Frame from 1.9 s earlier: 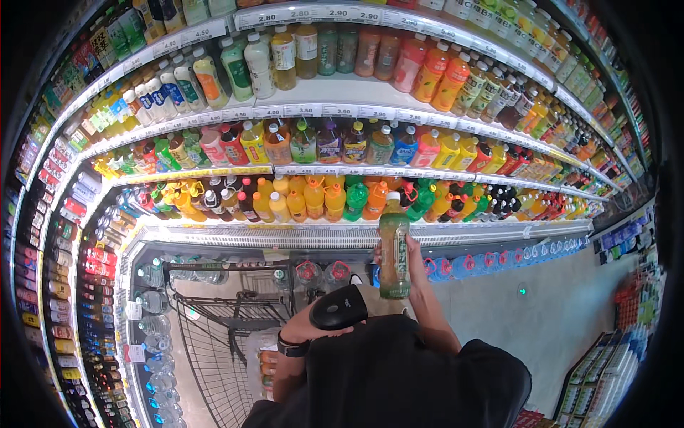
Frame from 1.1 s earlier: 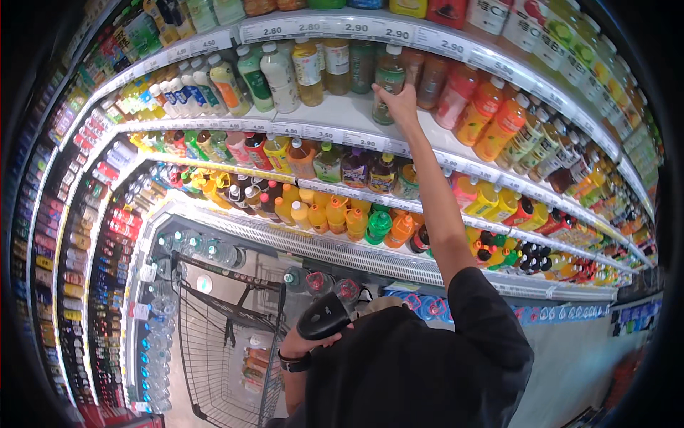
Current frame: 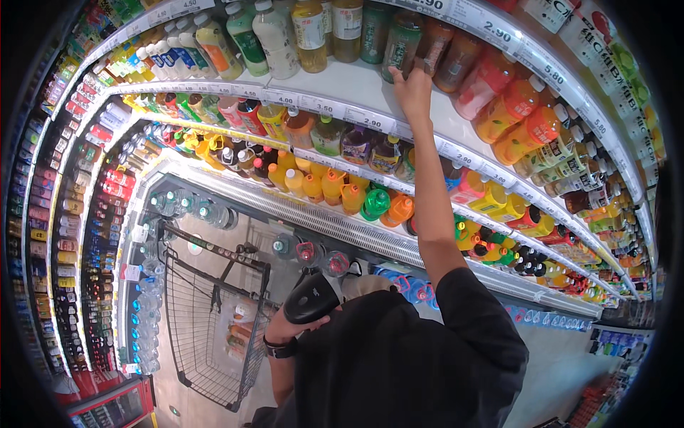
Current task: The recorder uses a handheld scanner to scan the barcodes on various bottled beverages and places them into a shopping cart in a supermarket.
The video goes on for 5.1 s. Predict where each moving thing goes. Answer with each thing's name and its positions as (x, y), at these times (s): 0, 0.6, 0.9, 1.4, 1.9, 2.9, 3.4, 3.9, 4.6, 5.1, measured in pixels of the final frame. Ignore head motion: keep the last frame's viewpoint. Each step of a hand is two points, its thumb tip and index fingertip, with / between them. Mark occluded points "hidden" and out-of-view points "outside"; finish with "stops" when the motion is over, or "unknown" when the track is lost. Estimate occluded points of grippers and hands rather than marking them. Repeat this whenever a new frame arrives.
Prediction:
black handheld barcode scanner: (311, 300) (320, 317) (299, 352) (246, 411) (242, 415) (217, 402) (231, 393) (262, 394) (274, 343) (266, 318)
green-label tea bottle: hidden hidden hidden hidden hidden (222, 350) (235, 393) (265, 394) (341, 110) (373, 50)
left hand: (328, 320)/(328, 292) (334, 340)/(336, 319) (310, 374)/(312, 352) (260, 424)/(255, 405) (251, 420)/(248, 410) (226, 407)/(225, 398) (243, 406)/(241, 392) (272, 408)/(273, 395) (289, 356)/(288, 345) (277, 337)/(279, 318)
right hand: (392, 70)/(409, 64) (386, 163)/(392, 150) (330, 309)/(328, 300) (261, 354)/(254, 343) (256, 328)/(255, 323) (240, 339)/(244, 333) (269, 379)/(267, 355) (297, 375)/(291, 356) (343, 126)/(370, 93) (359, 71)/(396, 60)

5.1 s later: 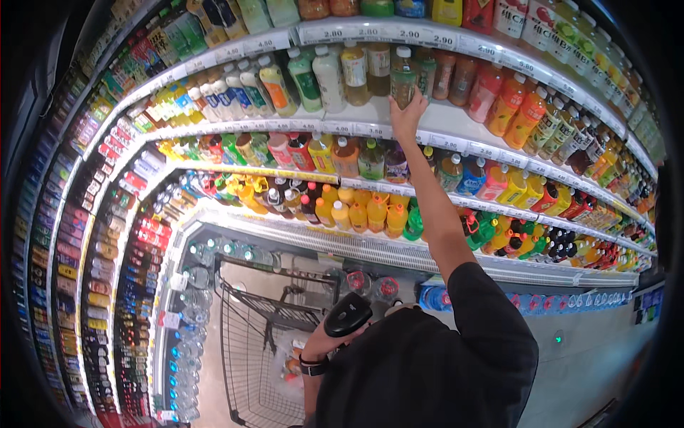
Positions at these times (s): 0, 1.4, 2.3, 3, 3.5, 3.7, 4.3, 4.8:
black handheld barcode scanner: (347, 317) (336, 299) (345, 302) (365, 309) (400, 319) (392, 331) (315, 407) outside
left hand: (362, 332)/(360, 315) (348, 318)/(351, 300) (358, 321)/(360, 305) (378, 326)/(380, 313) (412, 336)/(412, 324) (408, 344)/(404, 335) (329, 417)/(328, 405) outside
right hand: (390, 100)/(416, 86) (392, 92)/(416, 92) (391, 93)/(432, 92) (395, 147)/(400, 138) (379, 309)/(377, 306) (385, 317)/(383, 315) (302, 372)/(300, 371) (317, 366)/(316, 354)

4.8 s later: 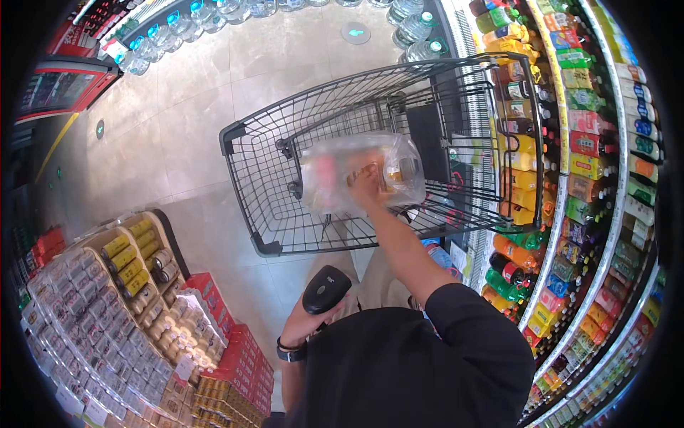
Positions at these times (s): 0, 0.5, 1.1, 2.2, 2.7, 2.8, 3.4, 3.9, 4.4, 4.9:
black handheld barcode scanner: (326, 290) (330, 277) (412, 262) (535, 289) (544, 288) (543, 291) (542, 283) (553, 267) (556, 270) (547, 279)
orange-label tea bottle: (373, 169) (376, 166) (468, 236) (567, 310) (562, 310) (562, 311) (581, 312) (620, 297) stops
left hand: (344, 306)/(344, 294) (348, 295)/(348, 281) (416, 289)/(419, 278) (528, 308)/(529, 293) (535, 304)/(536, 296) (535, 306)/(535, 298) (536, 299)/(533, 291) (545, 283)/(547, 274) (551, 286)/(549, 277) (542, 291)/(544, 281)
right hand: (350, 184)/(365, 175) (351, 180)/(366, 168) (453, 226)/(435, 216) (542, 289)/(542, 275) (539, 289)/(536, 274) (538, 290)/(534, 275) (552, 291)/(551, 281) (615, 280)/(615, 284) (610, 271)/(610, 280) (611, 267)/(609, 277)

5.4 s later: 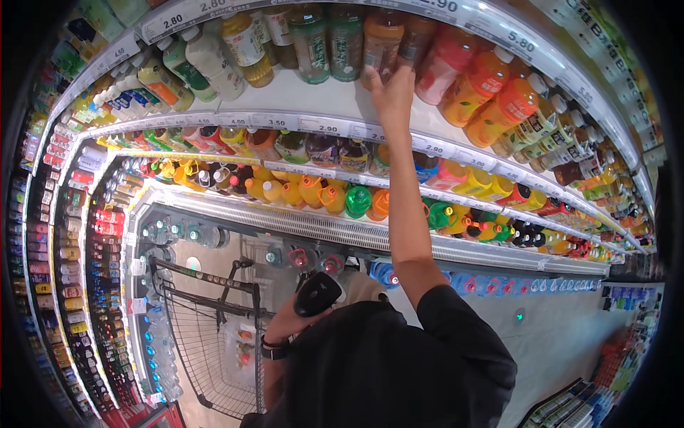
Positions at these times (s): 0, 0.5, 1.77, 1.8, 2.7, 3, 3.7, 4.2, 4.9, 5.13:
black handheld barcode scanner: (317, 295) (276, 355) (252, 411) (251, 411) (262, 383) (269, 385) (286, 345) (306, 308) (312, 288) (318, 285)
orange-label tea bottle: hidden hidden (262, 337) (260, 339) (281, 360) (310, 361) (383, 234) (418, 65) (414, 59) (414, 58)
left hand: (332, 312)/(329, 294) (288, 374)/(289, 354) (257, 416)/(256, 409) (256, 415)/(255, 408) (271, 398)/(271, 387) (279, 400)/(279, 389) (299, 359)/(299, 350) (321, 323)/(320, 310) (324, 304)/(324, 292) (331, 300)/(330, 290)
right hand: (369, 70)/(398, 63) (299, 264)/(295, 254) (259, 337)/(264, 324) (256, 338)/(262, 326) (292, 356)/(283, 345) (322, 354)/(308, 345) (378, 249)/(396, 213) (399, 77)/(439, 60) (413, 90)/(424, 89) (411, 88)/(423, 89)

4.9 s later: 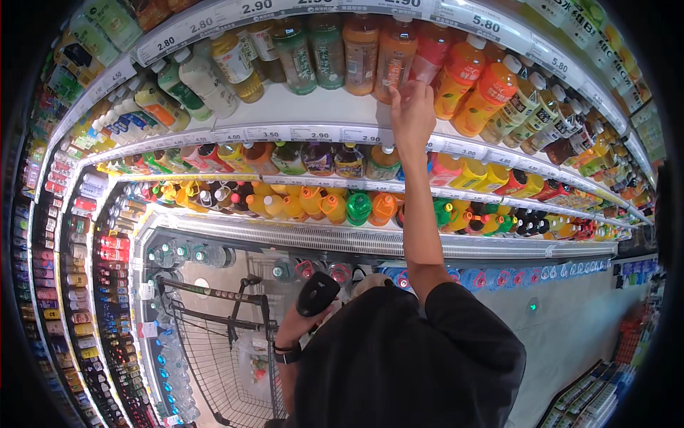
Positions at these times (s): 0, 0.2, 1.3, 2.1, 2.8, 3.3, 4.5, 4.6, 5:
black handheld barcode scanner: (317, 294) (323, 291) (304, 353) (316, 413) outside outside (257, 414) (261, 414) (262, 419)
left hand: (331, 309)/(330, 298) (337, 304)/(335, 295) (315, 371)/(317, 360) (330, 424)/(325, 411) outside outside (261, 418)/(263, 412) (264, 418)/(266, 412) (265, 420)/(267, 416)
right hand: (398, 90)/(409, 89) (396, 89)/(408, 88) (369, 292)/(370, 288) (318, 369)/(313, 363) (262, 383)/(256, 379) (283, 392)/(281, 394) (272, 347)/(279, 332) (272, 345)/(279, 332) (272, 350)/(273, 334)

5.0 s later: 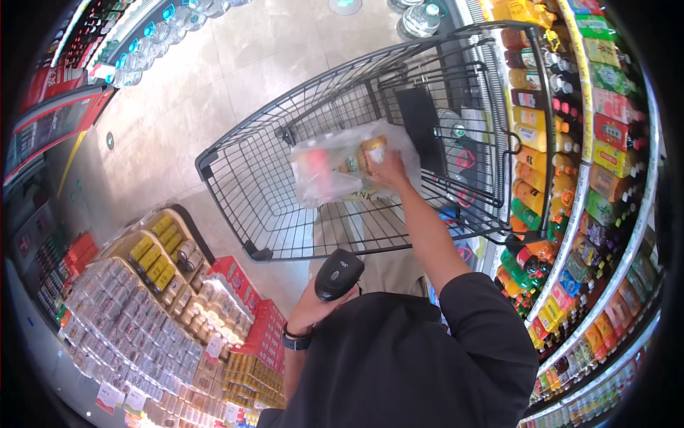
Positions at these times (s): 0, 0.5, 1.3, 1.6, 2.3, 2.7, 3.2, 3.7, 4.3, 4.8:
black handheld barcode scanner: (339, 275) (343, 275) (362, 302) (378, 322) (447, 334) (471, 336) (509, 324) (518, 316) (542, 288) (553, 271)
yellow tea bottle with white label: (377, 157) (384, 173) (439, 296) (440, 309) (486, 344) (498, 334) (502, 334) (556, 323) (650, 277) (653, 270)
left hand: (356, 291)/(351, 278) (362, 296)/(361, 279) (360, 327)/(370, 309) (371, 341)/(385, 327) (435, 350)/(445, 335) (459, 352)/(467, 336) (495, 340)/(500, 326) (506, 334)/(509, 323) (534, 307)/(538, 291) (545, 290)/(547, 276)
right hand: (367, 160)/(382, 148) (378, 185)/(383, 153) (457, 273)/(429, 246) (457, 294)/(441, 271) (497, 323)/(491, 304) (497, 319)/(495, 303) (503, 329)/(504, 309) (550, 314)/(555, 306) (648, 252)/(649, 266) (644, 247)/(644, 264)

